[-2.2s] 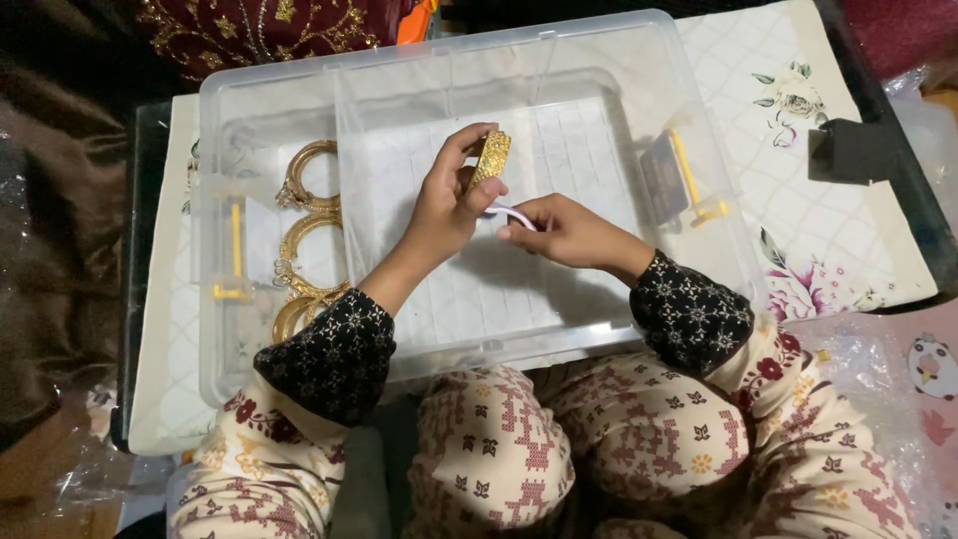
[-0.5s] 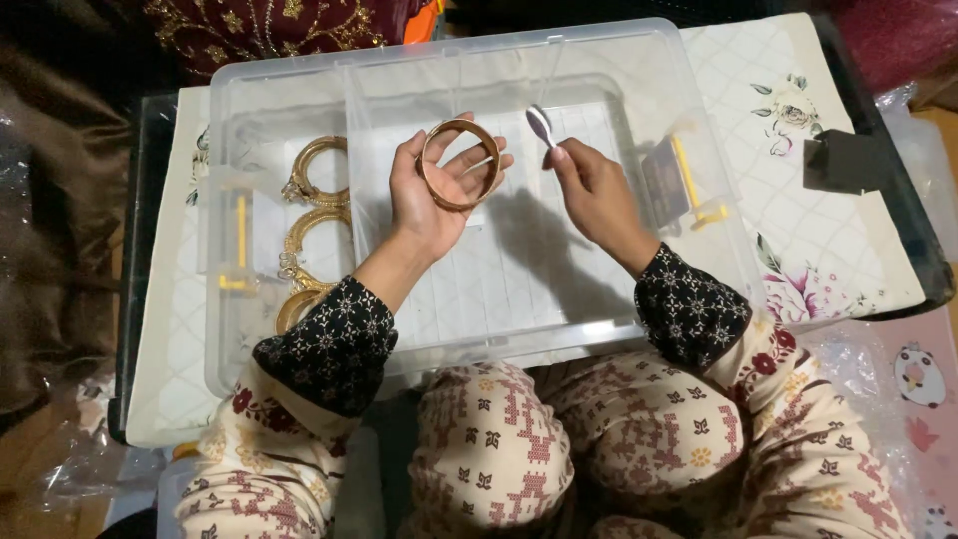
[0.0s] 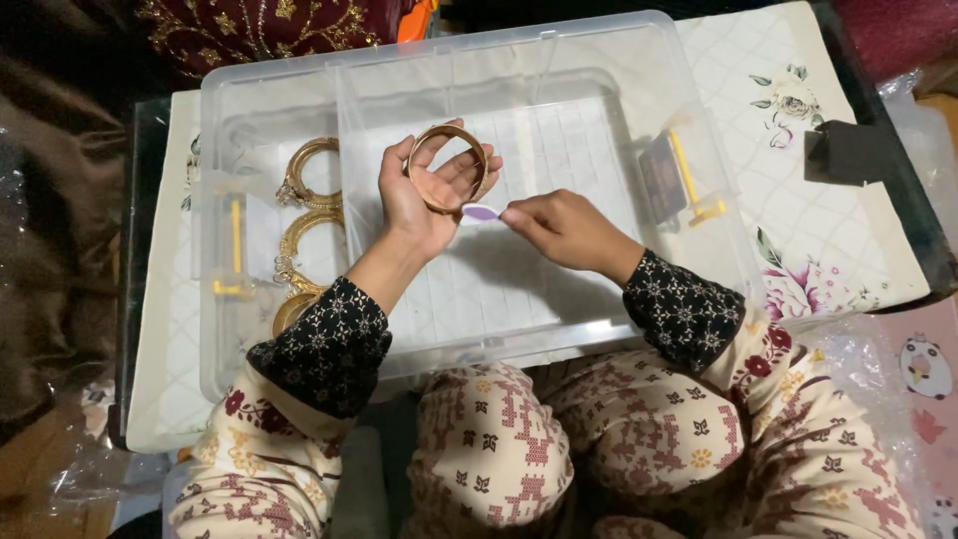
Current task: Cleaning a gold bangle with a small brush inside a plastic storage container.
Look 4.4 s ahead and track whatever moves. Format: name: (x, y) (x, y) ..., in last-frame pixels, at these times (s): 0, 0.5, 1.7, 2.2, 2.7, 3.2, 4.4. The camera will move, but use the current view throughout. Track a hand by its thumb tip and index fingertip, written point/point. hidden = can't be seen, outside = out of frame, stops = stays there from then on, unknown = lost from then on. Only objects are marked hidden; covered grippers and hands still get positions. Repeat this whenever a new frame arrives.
wide gold bangle: (448, 169) (444, 171) (477, 200) (477, 196) (487, 191) (480, 204) (461, 171)
purple and white toothbrush: (536, 223) (543, 208) (534, 199) (525, 219) (544, 188) (532, 196) (525, 177)
left hand: (405, 130)/(454, 118) (403, 132)/(448, 124) (417, 151)/(494, 163) (414, 149)/(487, 158) (456, 147)/(491, 144) (451, 158)/(487, 154) (424, 144)/(463, 128)
right hand: (509, 214)/(524, 237) (518, 188)/(538, 225) (513, 178)/(519, 218) (500, 206)/(514, 238) (529, 160)/(529, 214) (511, 178)/(519, 214) (508, 172)/(505, 177)

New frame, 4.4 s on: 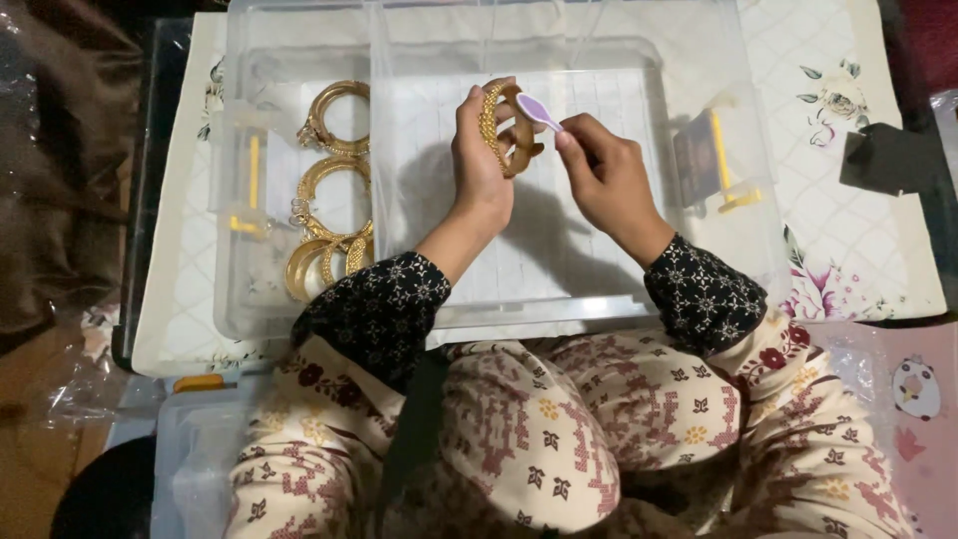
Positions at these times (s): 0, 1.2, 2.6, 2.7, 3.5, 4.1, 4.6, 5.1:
wide gold bangle: (506, 129) (533, 134) (504, 114) (514, 115) (518, 119) (514, 123) (519, 117) (516, 137)
purple and white toothbrush: (576, 145) (580, 147) (600, 113) (577, 129) (556, 158) (556, 157) (577, 139) (556, 161)
left hand: (472, 92)/(515, 81) (500, 97)/(551, 86) (457, 59)/(518, 60) (467, 59)/(523, 64) (483, 75)/(543, 61) (465, 63)/(522, 70) (471, 70)/(507, 59) (475, 102)/(513, 77)
right hand: (560, 137)/(554, 143) (564, 140)/(559, 132) (593, 134)/(594, 111) (580, 144)/(577, 122) (560, 169)/(561, 185) (559, 161)/(558, 175) (581, 144)/(576, 163) (561, 167)/(559, 183)

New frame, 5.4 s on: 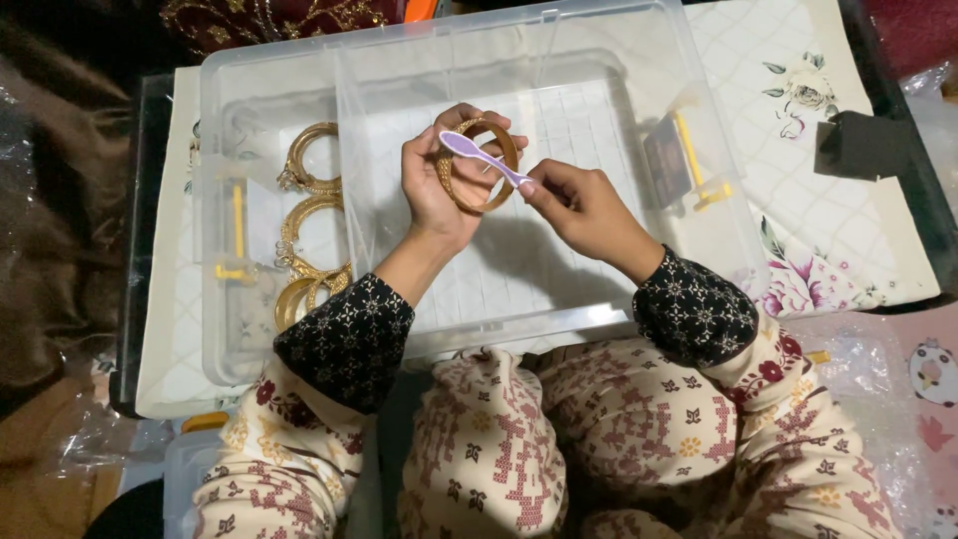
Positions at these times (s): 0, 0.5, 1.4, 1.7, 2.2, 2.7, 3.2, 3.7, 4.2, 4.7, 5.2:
purple and white toothbrush: (521, 183) (532, 170) (518, 188) (528, 177) (520, 185) (534, 167) (535, 163) (521, 177) (535, 164) (532, 161) (524, 175)
left hand: (427, 128)/(467, 111) (432, 114)/(485, 105) (426, 119)/(476, 105) (431, 120)/(474, 105) (428, 123)/(473, 111) (435, 112)/(490, 112) (446, 119)/(494, 107) (430, 115)/(480, 103) (430, 117)/(477, 105) (437, 139)/(471, 113) (441, 130)/(490, 112)
right hand: (526, 186)/(530, 201) (536, 172)/(537, 188) (523, 192)/(525, 205) (533, 180)/(532, 196) (525, 189)/(528, 204) (539, 171)/(538, 187) (542, 168)/(542, 185) (527, 182)/(530, 196) (540, 168)/(539, 186) (538, 167)/(538, 185) (526, 178)/(529, 194)

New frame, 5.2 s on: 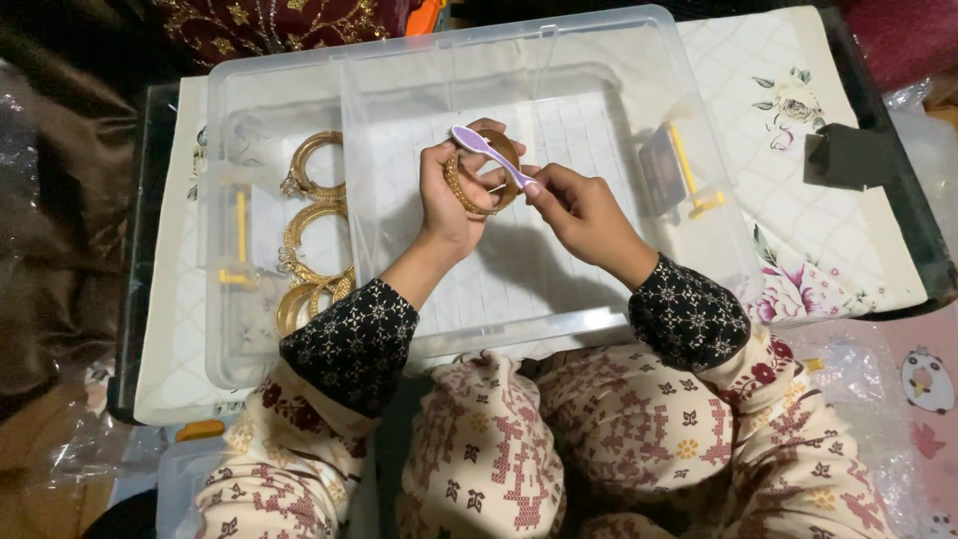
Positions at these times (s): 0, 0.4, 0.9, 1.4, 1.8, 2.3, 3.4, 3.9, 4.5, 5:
wide gold bangle: (482, 172) (478, 176) (481, 172) (477, 172) (471, 154) (481, 159) (447, 147) (447, 147) (498, 147) (501, 163)
purple and white toothbrush: (527, 184) (529, 181) (528, 183) (533, 176) (564, 153) (538, 176) (542, 190) (545, 180) (564, 170) (573, 152)
left hand: (447, 137)/(494, 121) (444, 148)/(480, 115) (449, 138)/(487, 121) (446, 134)/(478, 118) (436, 120)/(476, 104) (445, 119)/(490, 101) (394, 120)/(450, 93) (391, 120)/(443, 96) (437, 113)/(481, 117) (459, 116)/(499, 104)
right hand: (529, 187)/(531, 203) (535, 184)/(537, 202) (534, 189)/(534, 204) (539, 180)/(541, 197) (569, 156)/(566, 176) (543, 180)/(542, 195) (544, 191)/(551, 216) (535, 202)/(547, 208) (532, 176)/(532, 169) (546, 152)/(536, 186)

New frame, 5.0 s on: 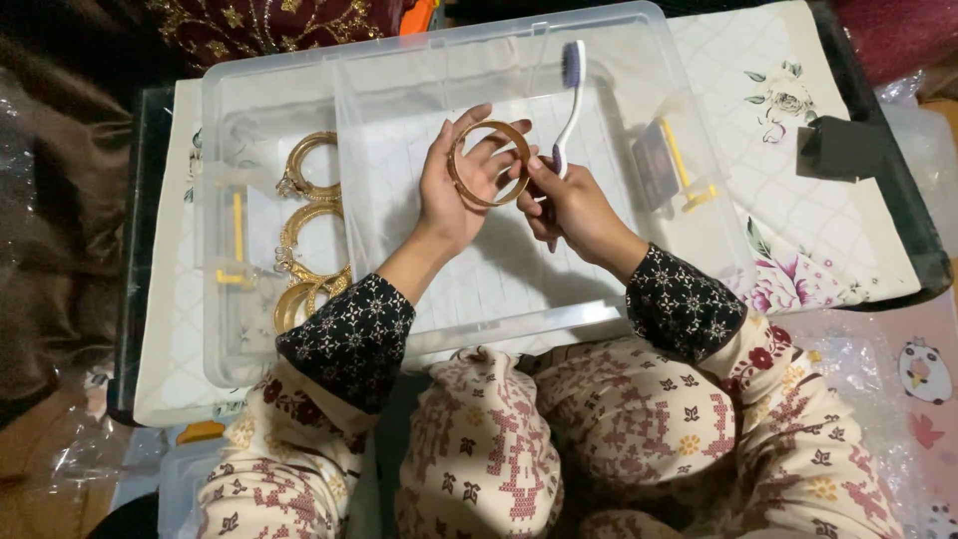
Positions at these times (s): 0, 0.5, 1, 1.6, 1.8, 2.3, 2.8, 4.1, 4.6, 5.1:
purple and white toothbrush: (560, 150) (506, 185) (512, 184) (523, 173) (510, 186) (522, 165) (514, 183) (518, 167) (516, 181) (535, 167)
left hand: (445, 118)/(485, 105) (436, 122)/(489, 109) (437, 122)/(489, 114) (432, 130)/(478, 108) (429, 131)/(482, 112) (436, 144)/(486, 116) (436, 139)/(484, 117) (445, 141)/(488, 127) (441, 132)/(492, 123) (454, 138)/(484, 119)
right hand: (533, 150)/(525, 185) (512, 185)/(519, 218) (520, 177)/(532, 215) (529, 176)/(542, 215) (520, 181)/(536, 220) (536, 167)/(544, 206) (522, 184)/(540, 219) (536, 172)/(551, 205) (526, 181)/(545, 215) (548, 168)/(559, 208)

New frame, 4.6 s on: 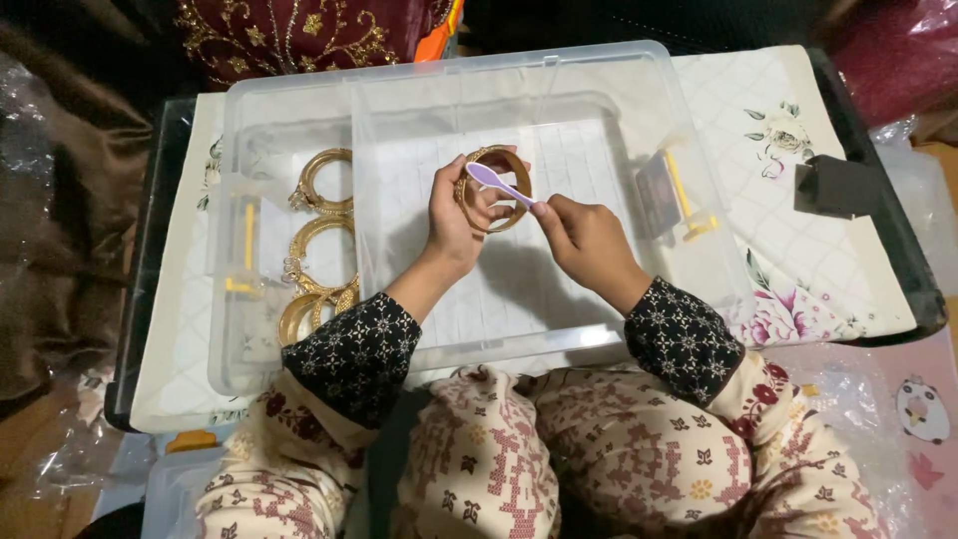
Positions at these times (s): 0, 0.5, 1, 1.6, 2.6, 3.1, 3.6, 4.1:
wide gold bangle: (494, 190) (504, 186) (505, 241) (498, 298) (509, 176) (470, 167) (491, 168) (524, 195)
purple and white toothbrush: (536, 208) (553, 193) (526, 214) (518, 206) (534, 204) (527, 248) (528, 281) (528, 281)
left hand: (456, 151)/(505, 144) (467, 157)/(497, 139) (445, 151)/(500, 145) (506, 258)/(484, 247) (488, 190)/(492, 173) (447, 165)/(458, 162) (463, 172)/(476, 161) (500, 185)/(510, 174)
right hand: (537, 203)/(553, 236) (558, 191)/(567, 229) (530, 209)/(543, 245) (523, 201)/(524, 244) (536, 200)/(547, 242) (533, 266)/(538, 270) (525, 195)/(518, 196) (560, 177)/(531, 172)

